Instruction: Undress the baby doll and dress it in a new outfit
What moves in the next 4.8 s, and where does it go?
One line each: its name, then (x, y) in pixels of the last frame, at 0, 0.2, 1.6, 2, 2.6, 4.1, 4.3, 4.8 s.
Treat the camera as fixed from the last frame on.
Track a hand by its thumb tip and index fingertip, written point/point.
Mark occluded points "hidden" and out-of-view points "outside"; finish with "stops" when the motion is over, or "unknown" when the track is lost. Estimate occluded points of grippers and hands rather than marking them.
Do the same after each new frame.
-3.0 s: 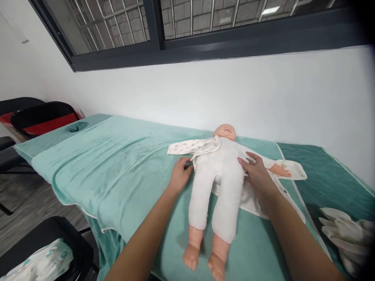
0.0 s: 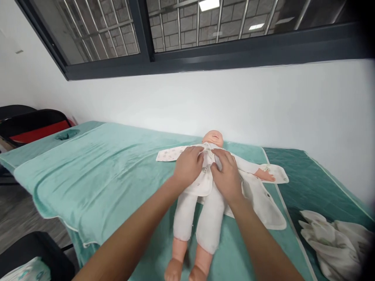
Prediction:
baby doll: (208, 178) (208, 178) (198, 170) (198, 170) (203, 171) (200, 179) stops
white printed baby shirt: (205, 172) (208, 170) (202, 161) (204, 160) (206, 166) (204, 169) stops
left hand: (203, 154)/(204, 153) (215, 146)/(213, 151) (235, 160)/(238, 158) (232, 161)/(236, 159) (227, 146)/(223, 148) (178, 194)/(181, 178) (176, 190)/(180, 178) (169, 189)/(170, 186)
right hand: (216, 164)/(211, 151) (234, 159)/(228, 152) (292, 160)/(289, 167) (308, 153)/(297, 161) (222, 168)/(217, 154) (228, 180)/(229, 184) (233, 207)/(231, 196) (229, 209)/(231, 201)

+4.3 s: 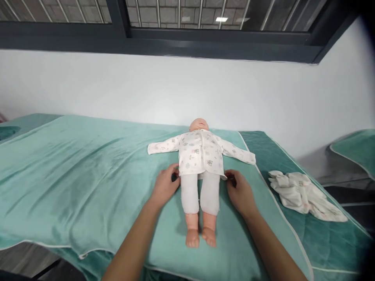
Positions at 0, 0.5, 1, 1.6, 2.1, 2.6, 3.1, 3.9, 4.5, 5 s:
left hand: (179, 177)/(180, 166) (172, 177)/(172, 175) (170, 175)/(172, 175) (170, 172)/(173, 172) (169, 172)/(171, 172) (168, 172)/(171, 173) (169, 172)/(172, 170) (160, 150)/(153, 144) (198, 172)/(195, 164) (169, 176)/(166, 171)
right hand: (229, 180)/(225, 172) (227, 181)/(226, 176) (231, 184)/(222, 173) (240, 156)/(237, 156) (242, 150)/(242, 149) (251, 154)/(259, 148) (242, 206)/(242, 195) (221, 180)/(221, 168) (259, 174)/(257, 176) (237, 190)/(239, 183)

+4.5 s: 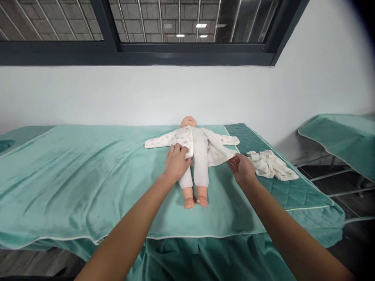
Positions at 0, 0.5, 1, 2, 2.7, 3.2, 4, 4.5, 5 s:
white printed baby pants: (271, 165) (271, 165) (271, 165) (268, 164) (211, 191) (192, 207) (198, 198) (199, 188) (194, 192)
left hand: (189, 156)/(186, 152) (166, 164)/(163, 161) (176, 169)/(175, 169) (173, 166)/(174, 168) (205, 152)/(207, 137) (188, 119)/(194, 118) (206, 182)/(212, 164) (213, 168)/(213, 168) (201, 147)/(209, 148)
right hand: (235, 152)/(235, 155) (220, 167)/(222, 162) (212, 166)/(212, 167) (281, 178)/(277, 173) (246, 158)/(224, 138) (216, 189)/(219, 141) (230, 139)/(222, 145) (218, 157)/(206, 158) (208, 180)/(196, 175)

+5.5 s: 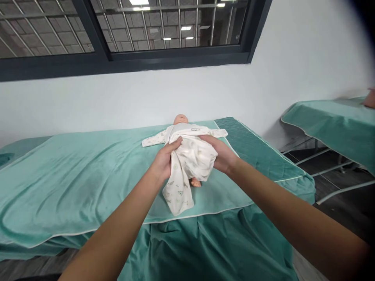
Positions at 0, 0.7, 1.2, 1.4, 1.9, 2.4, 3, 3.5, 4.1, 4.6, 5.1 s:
white printed baby pants: (189, 165) (192, 187) (191, 194) (189, 190) (186, 176) (187, 169) (182, 163) stops
left hand: (184, 140)/(192, 140) (198, 171)/(198, 168) (202, 180)/(202, 176) (203, 175)/(204, 172) (191, 165)/(191, 155) (189, 153)/(188, 148) (180, 148)/(181, 151) (180, 159)/(181, 159) (183, 157)/(185, 154) (178, 148)/(180, 149) (178, 151)/(179, 148)
right hand: (198, 138)/(188, 139) (199, 174)/(192, 173) (200, 179)/(197, 173) (203, 174)/(199, 167) (203, 160)/(202, 156) (206, 152)/(204, 149) (187, 152)/(189, 154) (189, 146)/(190, 147) (187, 138)/(186, 142) (185, 150)/(181, 152) (184, 154)/(180, 153)

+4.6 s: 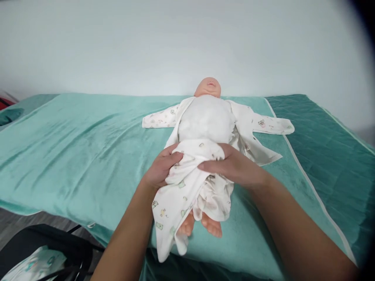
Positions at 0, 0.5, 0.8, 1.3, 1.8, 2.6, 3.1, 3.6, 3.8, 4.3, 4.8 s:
white printed baby pants: (192, 186) (191, 186) (192, 184) (197, 185) (202, 216) (197, 212) (198, 203) (191, 194) (191, 190) (189, 193) (188, 190)
left hand: (185, 153)/(192, 149) (185, 161)/(190, 148) (185, 162)/(192, 149) (185, 168)/(189, 157) (177, 242)/(182, 236) (177, 225)/(181, 215) (169, 194)/(173, 189) (171, 153)/(172, 159) (177, 147)/(176, 153) (168, 197)/(164, 201) (163, 186)/(160, 194)
right hand: (199, 166)/(191, 160) (196, 175)/(189, 164) (200, 172)/(191, 167) (196, 161)/(191, 156) (197, 181)/(192, 173) (197, 186)/(196, 182) (197, 188)/(194, 175) (191, 194)/(185, 169) (189, 203)/(185, 175) (191, 181)/(189, 172) (194, 179)/(187, 162)

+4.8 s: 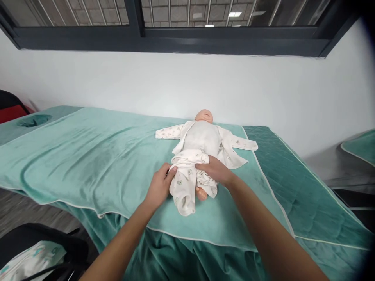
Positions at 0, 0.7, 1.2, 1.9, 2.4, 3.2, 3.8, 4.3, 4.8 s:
left hand: (178, 168)/(172, 178) (178, 170)/(178, 177) (179, 161)/(177, 166) (174, 160)/(172, 165) (176, 162)/(175, 165) (185, 131)/(184, 135) (165, 135)/(163, 132) (188, 158)/(191, 160) (188, 150)/(187, 153)
right hand: (196, 166)/(191, 159) (195, 176)/(190, 168) (197, 161)/(192, 153) (193, 169)/(191, 167) (196, 169)/(199, 157) (217, 159)/(216, 157) (217, 159)/(216, 159) (211, 167)/(212, 168) (207, 173)/(214, 174)

